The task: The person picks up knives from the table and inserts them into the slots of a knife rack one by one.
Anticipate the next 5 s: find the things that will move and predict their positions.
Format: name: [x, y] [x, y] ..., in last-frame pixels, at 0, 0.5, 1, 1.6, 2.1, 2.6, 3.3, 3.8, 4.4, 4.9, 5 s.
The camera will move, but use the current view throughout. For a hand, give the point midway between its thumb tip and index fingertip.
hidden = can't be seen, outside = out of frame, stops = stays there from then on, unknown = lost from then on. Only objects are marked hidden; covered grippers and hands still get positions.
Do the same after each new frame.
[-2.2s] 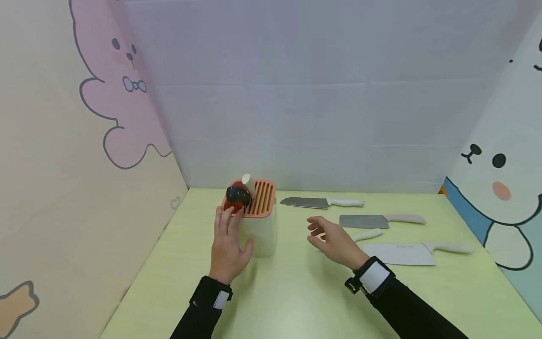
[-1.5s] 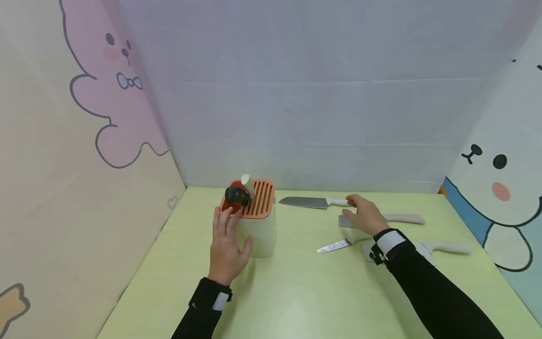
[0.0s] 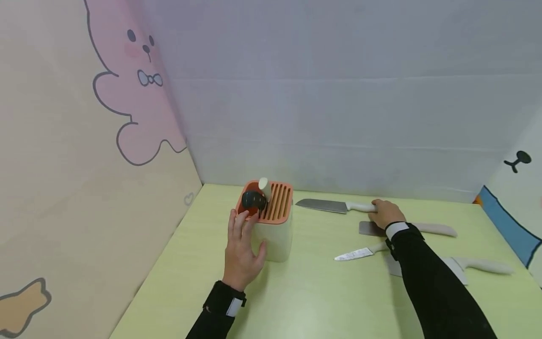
white-handled santoku knife: [340, 206] [330, 206] [312, 208] [307, 218] [308, 232] [313, 248] [316, 257] [322, 265] [333, 259] [337, 252] [337, 251]
right hand: [370, 208] [362, 209] [340, 216] [328, 232] [313, 258] [312, 279] [319, 288] [347, 308] [362, 293] [370, 277] [369, 275]

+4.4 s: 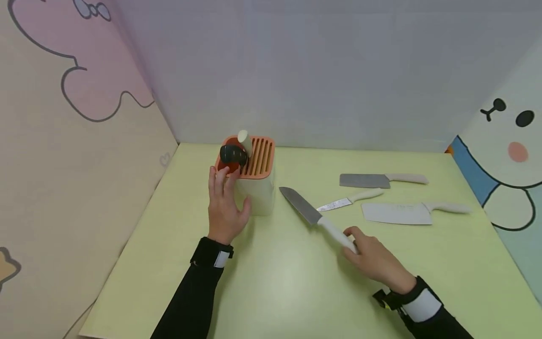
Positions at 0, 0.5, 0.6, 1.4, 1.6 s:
white-handled santoku knife: [314, 216] [319, 210] [318, 209] [328, 191] [333, 177]
right hand: [341, 243] [348, 230] [348, 228] [363, 188] [369, 168]

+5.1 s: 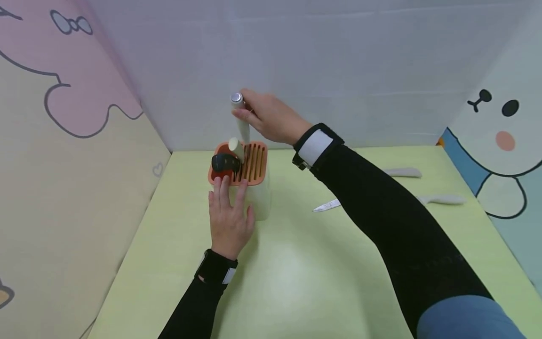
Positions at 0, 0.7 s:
white-handled santoku knife: [245, 134] [247, 145]
right hand: [235, 113] [241, 128]

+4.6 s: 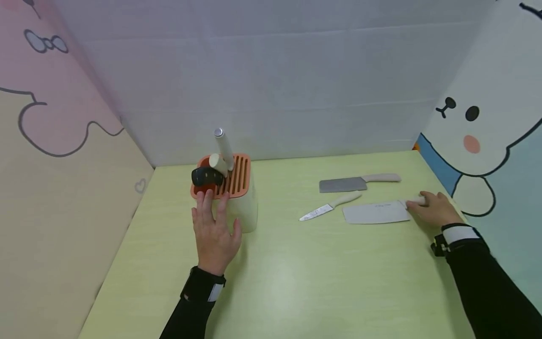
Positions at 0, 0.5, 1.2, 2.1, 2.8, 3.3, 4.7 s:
large white-handled cleaver: [390, 212] [389, 211] [387, 216] [370, 230] [350, 242] [338, 243] [330, 247]
right hand: [415, 197] [414, 198] [410, 202] [390, 211] [369, 220] [360, 225] [372, 236]

